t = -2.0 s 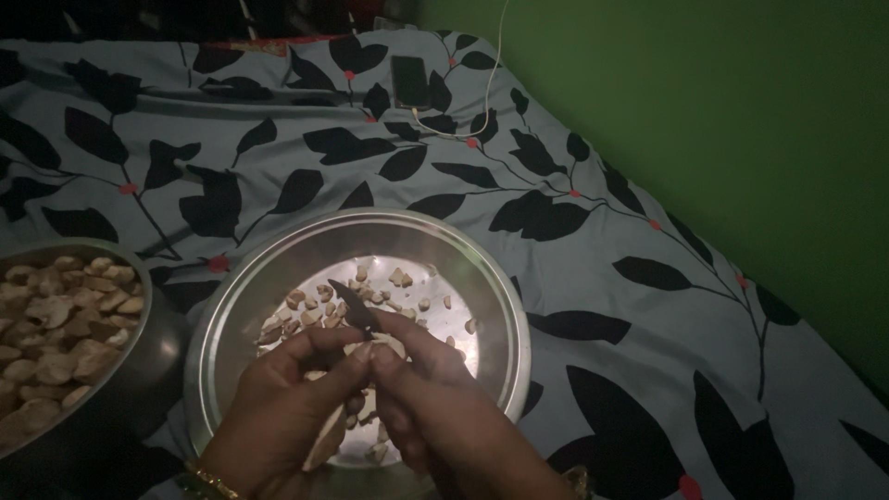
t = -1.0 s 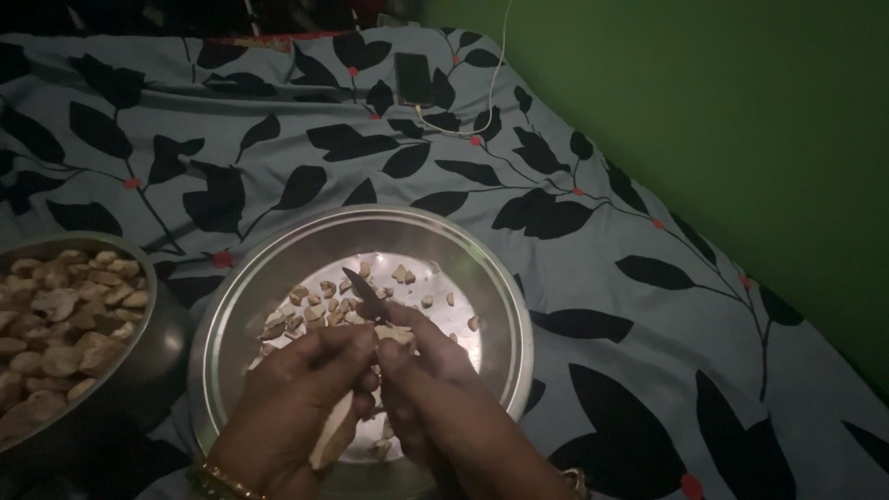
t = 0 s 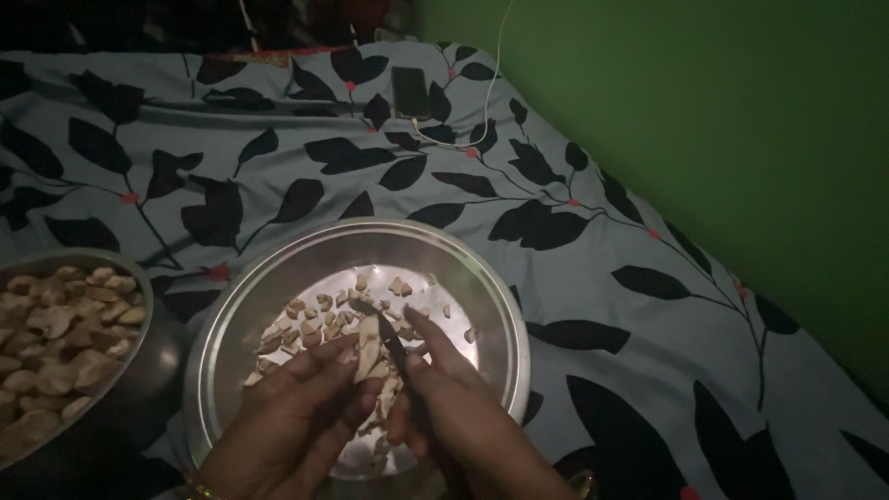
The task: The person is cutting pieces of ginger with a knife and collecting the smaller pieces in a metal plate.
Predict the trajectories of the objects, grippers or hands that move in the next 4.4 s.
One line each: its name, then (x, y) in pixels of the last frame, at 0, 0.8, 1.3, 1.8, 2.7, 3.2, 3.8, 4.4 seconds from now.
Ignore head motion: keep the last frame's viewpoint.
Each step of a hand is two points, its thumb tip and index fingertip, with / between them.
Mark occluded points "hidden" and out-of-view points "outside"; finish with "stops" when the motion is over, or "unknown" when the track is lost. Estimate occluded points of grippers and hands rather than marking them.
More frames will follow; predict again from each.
small dark knife: (396, 351) (380, 325) (397, 329) (370, 336) (365, 342) (398, 321) (386, 335) (375, 334)
long ginger slice: (367, 347) (374, 369) (378, 371) (371, 366) (373, 368) (381, 368) (382, 379) (379, 378)
left hand: (344, 354)/(357, 347) (374, 368)/(386, 363) (366, 379)/(369, 362) (367, 376)/(370, 369) (367, 362)/(369, 365) (361, 369)/(377, 363) (371, 374)/(387, 364) (373, 362)/(389, 359)
right hand: (412, 351)/(404, 319) (395, 350)/(395, 334) (403, 350)/(385, 333) (390, 356)/(362, 343) (390, 355)/(358, 337) (398, 343)/(387, 324) (396, 357)/(374, 338) (391, 350)/(361, 337)

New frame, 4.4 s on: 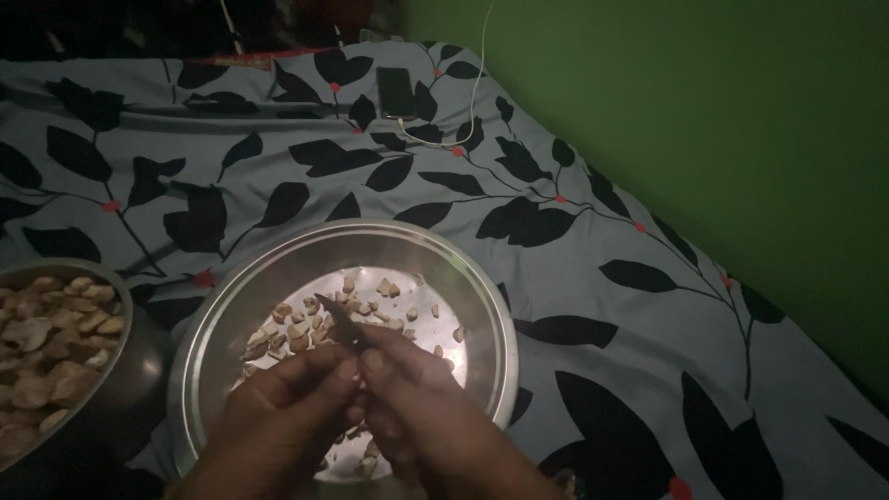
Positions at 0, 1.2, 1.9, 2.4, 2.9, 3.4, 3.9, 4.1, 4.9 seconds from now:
small dark knife: (351, 333) (364, 329) (362, 337) (367, 330) (353, 342) (375, 274) (374, 290) (342, 288) outside
left hand: (352, 362)/(369, 358) (347, 378)/(344, 370) (330, 375)/(340, 364) (326, 376)/(334, 362) (339, 379)/(338, 373) (329, 326)/(324, 292) (328, 327)/(333, 298) (276, 308)/(277, 279) outside
right hand: (368, 349)/(339, 337) (382, 350)/(355, 331) (389, 340)/(344, 349) (366, 353)/(360, 328) (377, 339)/(344, 343) (376, 292)/(371, 221) (391, 316)/(374, 287) (357, 320)/(337, 278) outside

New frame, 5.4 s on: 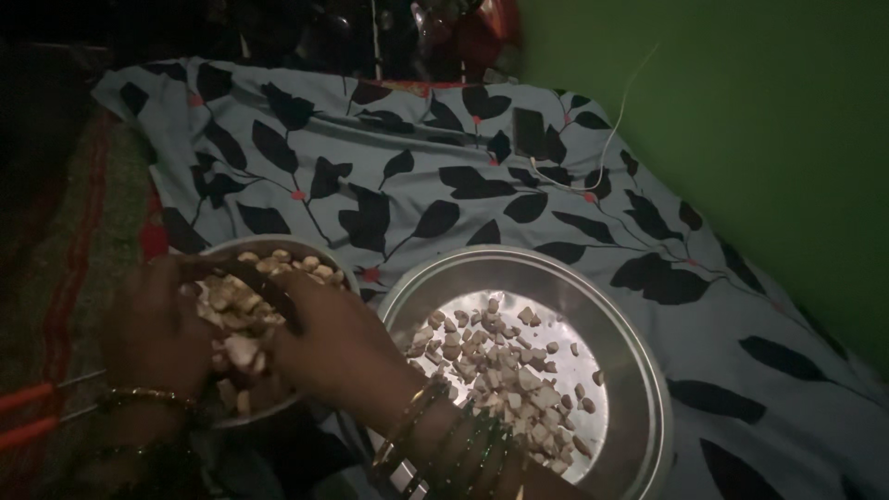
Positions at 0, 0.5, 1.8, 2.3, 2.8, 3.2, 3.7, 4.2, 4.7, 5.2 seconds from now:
small dark knife: (275, 296) (263, 296) hidden hidden (556, 308) (571, 327) (585, 312) (597, 298) (608, 286) (591, 345)
curved ginger slice: hidden (210, 307) hidden hidden (617, 209) (614, 259) (599, 302) (587, 303) (605, 270) (566, 344)
left hand: (189, 293)/(190, 271) (177, 278)/(190, 252) unknown
right hand: (273, 332)/(275, 285) (246, 330)/(260, 281) (306, 291)/(315, 272) (397, 265)/(406, 242) (585, 233)/(587, 220) (587, 273)/(586, 272) (567, 308)/(549, 310) (571, 302)/(558, 306) (577, 286)/(578, 285) (590, 358)/(562, 349)

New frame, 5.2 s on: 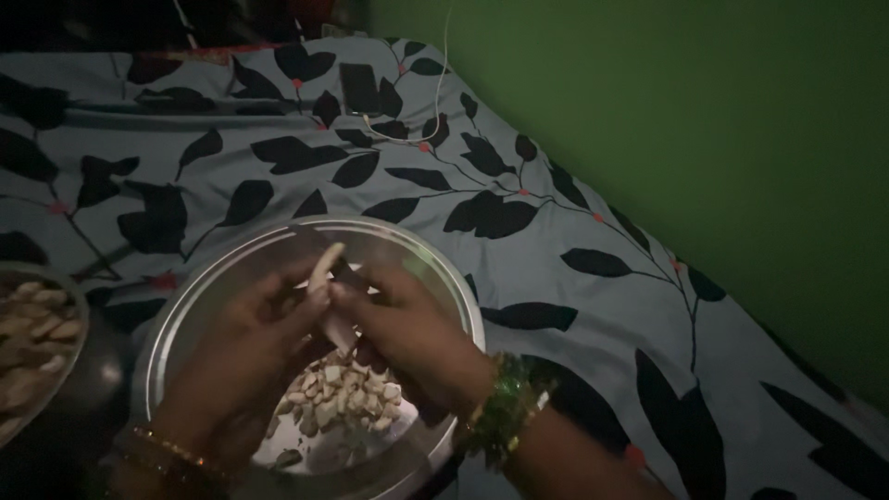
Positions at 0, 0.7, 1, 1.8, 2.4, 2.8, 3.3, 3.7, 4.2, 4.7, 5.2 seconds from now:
small dark knife: (347, 278) (373, 281) (364, 273) (360, 272) (344, 283) (351, 279) (344, 284) stops
curved ginger slice: (326, 282) (301, 311) (298, 325) (295, 314) (286, 328) (277, 321) (284, 327) (267, 328) (281, 327) (273, 326) (284, 323)
left hand: (318, 293)/(324, 277) (311, 319)/(306, 294) (323, 319)/(312, 294) (315, 307)/(314, 282) (316, 330)/(311, 310) (310, 307)/(323, 299) (321, 320)/(320, 314) (307, 316)/(294, 312) (315, 322)/(324, 303) (314, 327)/(305, 311) (317, 320)/(318, 307)
right hand: (337, 291)/(325, 288) (354, 288)/(361, 265) (353, 291)/(347, 277) (363, 294)/(350, 276) (345, 303)/(332, 289) (342, 298)/(330, 286) (344, 304)/(322, 299) (357, 297)/(317, 306) (342, 302)/(331, 286) (348, 301)/(315, 305) (342, 303)/(332, 285)

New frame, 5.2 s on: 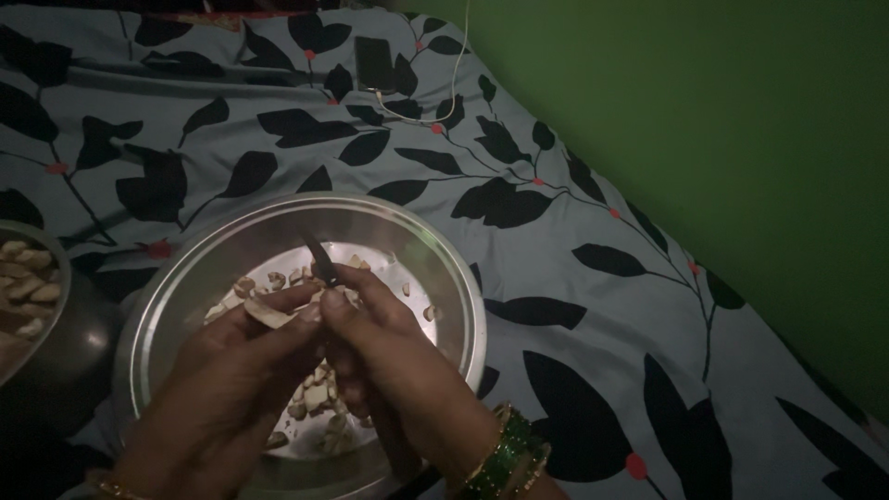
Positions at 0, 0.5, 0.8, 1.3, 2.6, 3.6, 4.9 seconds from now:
curved ginger slice: (272, 314) (277, 317) (270, 317) (291, 310) (284, 308) (302, 316) (310, 318)
left hand: (307, 313)/(309, 298) (314, 317)/(311, 301) (312, 322)/(309, 298) (325, 320)/(325, 305) (305, 322)/(304, 298) (310, 318)/(313, 301) (314, 322)/(313, 314)
right hand: (332, 296)/(324, 276) (338, 299)/(307, 292) (349, 291)/(328, 281) (331, 297)/(305, 294) (355, 286)/(319, 283) (328, 299)/(328, 273) (329, 300)/(316, 285)

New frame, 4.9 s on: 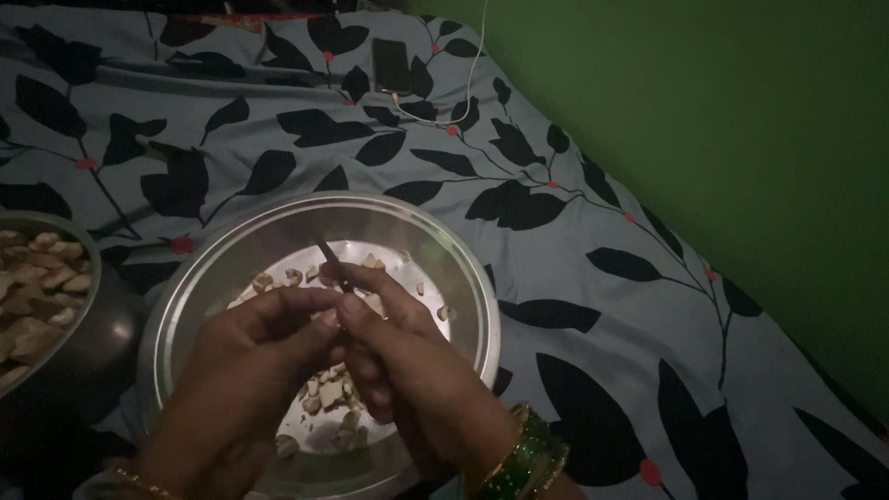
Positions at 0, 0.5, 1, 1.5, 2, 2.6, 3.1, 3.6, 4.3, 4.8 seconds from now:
small dark knife: (343, 282) (352, 282) (336, 286) (340, 280) (316, 240) (334, 282) (335, 328) (326, 292) outside outside
left hand: (332, 319)/(331, 311) (310, 304)/(320, 298) (330, 310)/(336, 309) (314, 305)/(321, 303) (315, 269)/(313, 262) (324, 315)/(333, 288) (345, 355)/(345, 326) (267, 314)/(287, 296) outside outside
right hand: (350, 297)/(335, 283) (365, 284)/(336, 279) (355, 294)/(321, 288) (343, 295)/(326, 277) (343, 255)/(308, 256) (364, 310)/(333, 235) (339, 357)/(330, 303) (325, 311)/(329, 302) outside outside

